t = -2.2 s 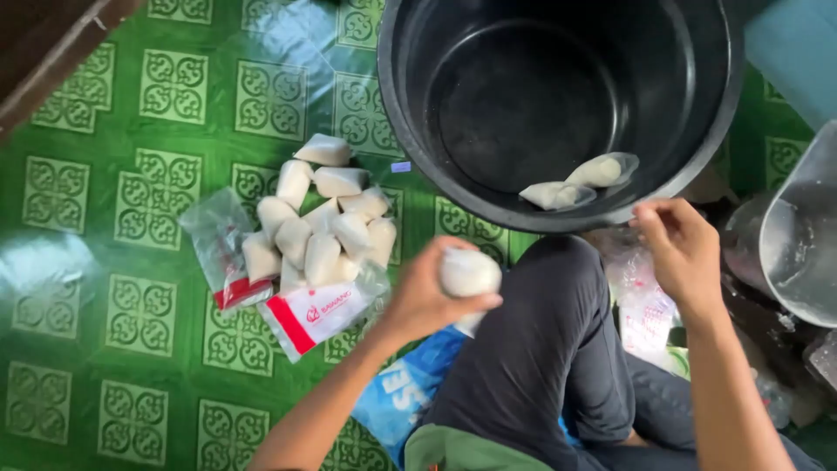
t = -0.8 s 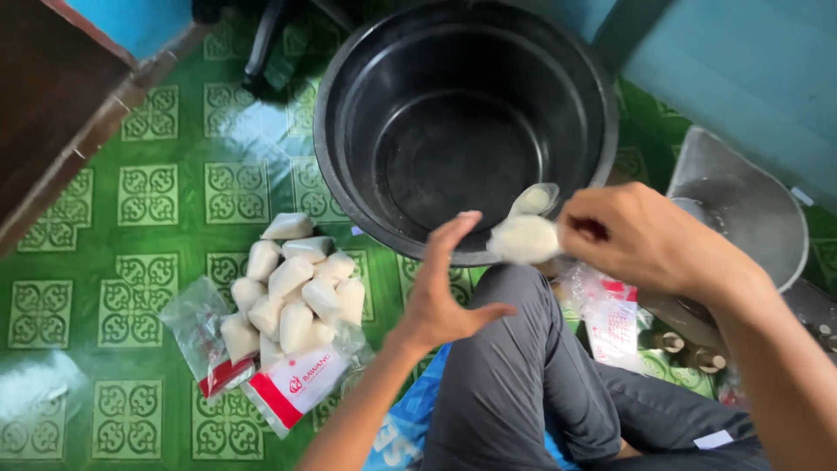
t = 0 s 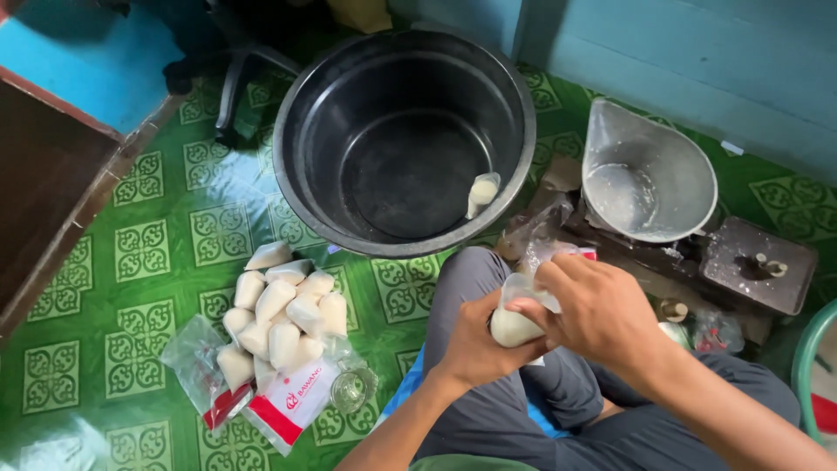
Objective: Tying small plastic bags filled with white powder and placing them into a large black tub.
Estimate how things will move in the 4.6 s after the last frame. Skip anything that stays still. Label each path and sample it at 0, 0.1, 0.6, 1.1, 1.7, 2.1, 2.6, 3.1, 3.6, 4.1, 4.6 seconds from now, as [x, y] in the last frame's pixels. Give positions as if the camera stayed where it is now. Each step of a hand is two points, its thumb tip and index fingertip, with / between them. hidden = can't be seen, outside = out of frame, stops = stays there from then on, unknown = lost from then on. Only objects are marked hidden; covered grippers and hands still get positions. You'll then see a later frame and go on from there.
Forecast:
small plastic bag of white powder: [517, 322] [518, 325] [531, 376] [530, 354] [511, 295] [509, 328] [493, 312] [495, 341] [479, 331] [469, 289] [471, 286]
left hand: [552, 342]/[531, 318] [558, 346]/[542, 315] [558, 402]/[537, 369] [562, 378]/[540, 336] [535, 311]/[506, 273] [533, 383]/[525, 317] [530, 344]/[509, 313] [531, 362]/[511, 346] [513, 353]/[496, 337] [464, 288]/[463, 282] [459, 284]/[460, 282]
right hand: [513, 307]/[549, 292] [511, 300]/[559, 299] [554, 353]/[593, 346] [547, 338]/[608, 322] [534, 301]/[504, 284] [522, 273]/[499, 284] [519, 297]/[513, 255] [489, 322]/[538, 320] [497, 323]/[526, 320] [469, 287]/[488, 288] [495, 281]/[493, 275]

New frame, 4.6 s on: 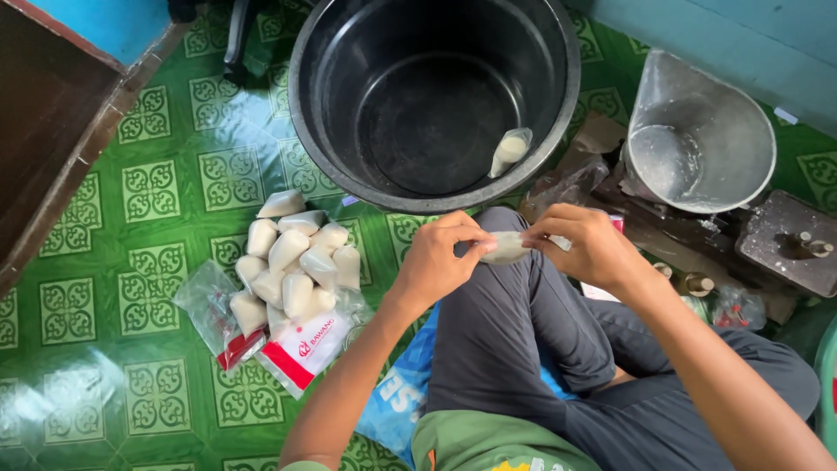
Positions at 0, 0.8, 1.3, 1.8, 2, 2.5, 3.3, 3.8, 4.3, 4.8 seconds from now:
small plastic bag of white powder: [504, 247] [518, 250] [509, 258] [514, 256] [515, 265] [516, 285] [524, 309] [526, 323] [536, 285] [713, 272]
left hand: [490, 244]/[492, 242] [477, 264]/[483, 258] [489, 257]/[490, 258] [483, 251]/[490, 263] [484, 254]/[486, 268] [486, 274]/[487, 283] [504, 317]/[490, 315] [516, 314]/[511, 338] [531, 289]/[526, 312] [662, 312]/[651, 320]
right hand: [528, 243]/[526, 237] [540, 255]/[543, 250] [497, 273]/[524, 229] [535, 260]/[537, 261] [543, 257]/[545, 261] [535, 277]/[537, 274] [552, 305]/[564, 314] [536, 306]/[554, 334] [550, 294]/[541, 312] [605, 333]/[616, 342]

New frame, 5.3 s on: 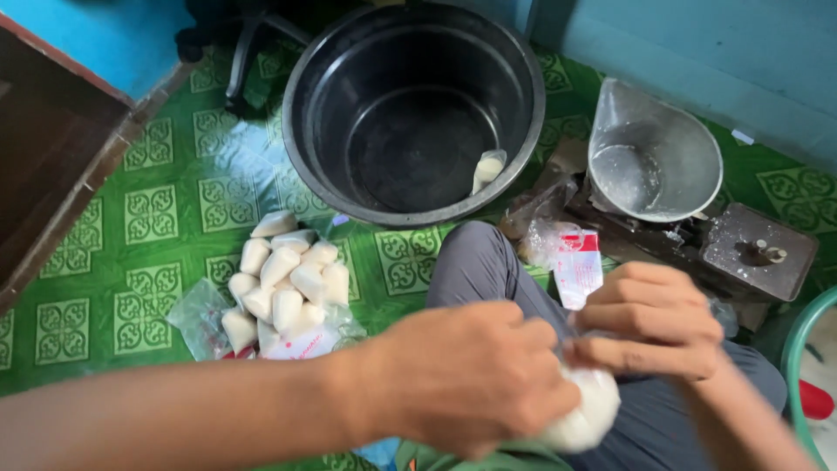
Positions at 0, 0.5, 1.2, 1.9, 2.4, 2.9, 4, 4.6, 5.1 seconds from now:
small plastic bag of white powder: [579, 408] [532, 308] [554, 207] [510, 240] [482, 255] stops
left hand: [528, 406]/[529, 404] [522, 301]/[491, 317] [546, 259]/[537, 270] [498, 237]/[486, 250] [475, 238]/[484, 251] [484, 249]/[486, 245] [485, 250]/[467, 238] [492, 243]/[494, 240] [475, 250]/[464, 254]
right hand: [560, 352]/[570, 345] [565, 286]/[581, 309] [519, 278]/[523, 291] [523, 239]/[532, 250] [512, 232]/[516, 256] [496, 243]/[493, 240] [498, 247]/[494, 256] [491, 253]/[494, 253] [511, 252]/[510, 261]

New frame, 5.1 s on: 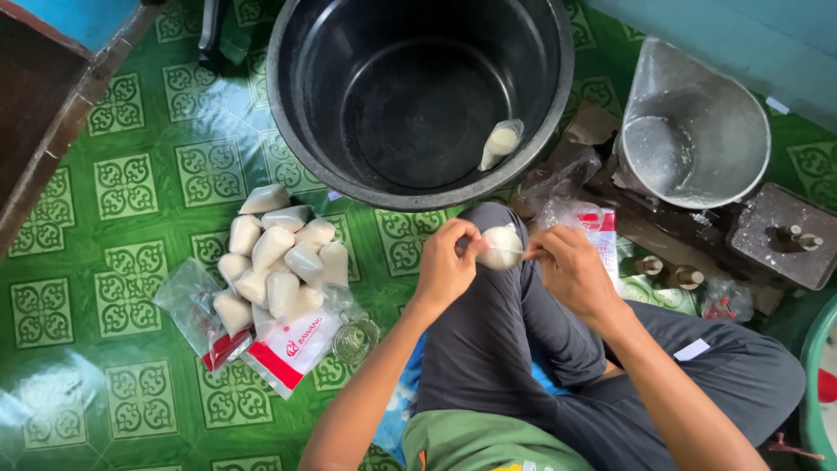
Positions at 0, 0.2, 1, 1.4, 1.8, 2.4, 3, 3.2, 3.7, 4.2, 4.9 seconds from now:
small plastic bag of white powder: [500, 247] [500, 247] [507, 260] [503, 257] [507, 260] [507, 262] [507, 263] [510, 263] [508, 258] [513, 257] [506, 260]
left hand: [491, 240]/[477, 244] [493, 238]/[478, 244] [501, 255]/[491, 280] [501, 256]/[486, 277] [510, 245]/[500, 254] [510, 251]/[505, 232] [501, 248]/[497, 213] [505, 254]/[497, 213] [504, 253]/[507, 225] [510, 252]/[511, 255] [491, 247]/[490, 244]
right hand: [531, 243]/[531, 253] [529, 242]/[531, 247] [523, 248]/[530, 255] [525, 249]/[534, 253] [507, 249]/[511, 235] [502, 256]/[507, 243] [526, 235]/[511, 248] [529, 238]/[514, 252] [511, 261]/[515, 257] [514, 259]/[521, 267] [519, 252]/[521, 255]

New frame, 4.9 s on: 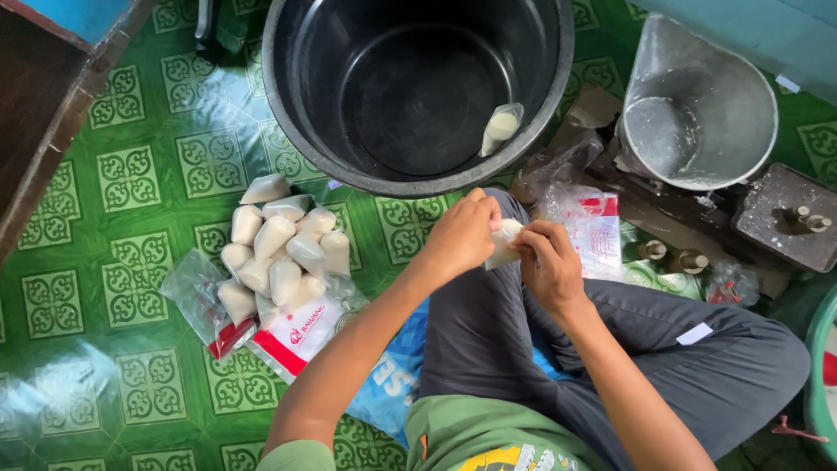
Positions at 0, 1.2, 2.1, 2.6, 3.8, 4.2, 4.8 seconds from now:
small plastic bag of white powder: [505, 243] [510, 235] [304, 246] [278, 254] stops
small plastic bag of white powder: [501, 126] [501, 126] [501, 126] [501, 126] [539, 241] [546, 294] [543, 299]
left hand: [490, 231]/[489, 228] [498, 219]/[490, 200] [309, 260]/[290, 245] [364, 232]/[366, 229] [579, 271]/[579, 225] [577, 345]/[590, 279] [588, 340]/[574, 321]
right hand: [517, 236]/[520, 239] [496, 254]/[526, 212] [454, 201]/[446, 193] [524, 115]/[521, 92] [598, 201]/[625, 222] [620, 312]/[612, 308] [555, 288]/[592, 282]

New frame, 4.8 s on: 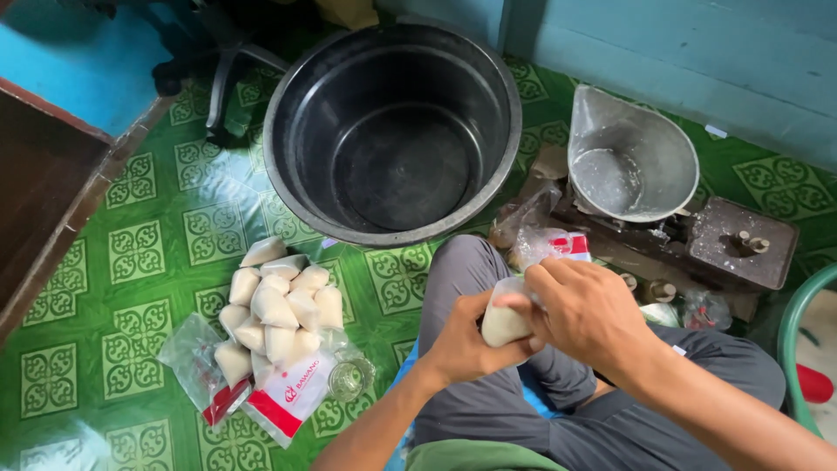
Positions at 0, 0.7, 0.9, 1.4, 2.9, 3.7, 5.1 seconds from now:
small plastic bag of white powder: [507, 318] [522, 378] [517, 358] [499, 286] [488, 310] [497, 339] [474, 286]
left hand: [540, 344]/[527, 328] [531, 408]/[529, 382] [532, 387]/[519, 362] [522, 298]/[496, 266] [517, 343]/[501, 292] [518, 362]/[498, 328] [467, 277]/[465, 273]
right hand: [508, 300]/[541, 294] [551, 363]/[613, 343] [532, 345]/[588, 328] [558, 263]/[526, 249] [517, 311]/[528, 302] [496, 310]/[524, 310] [483, 280]/[482, 275]

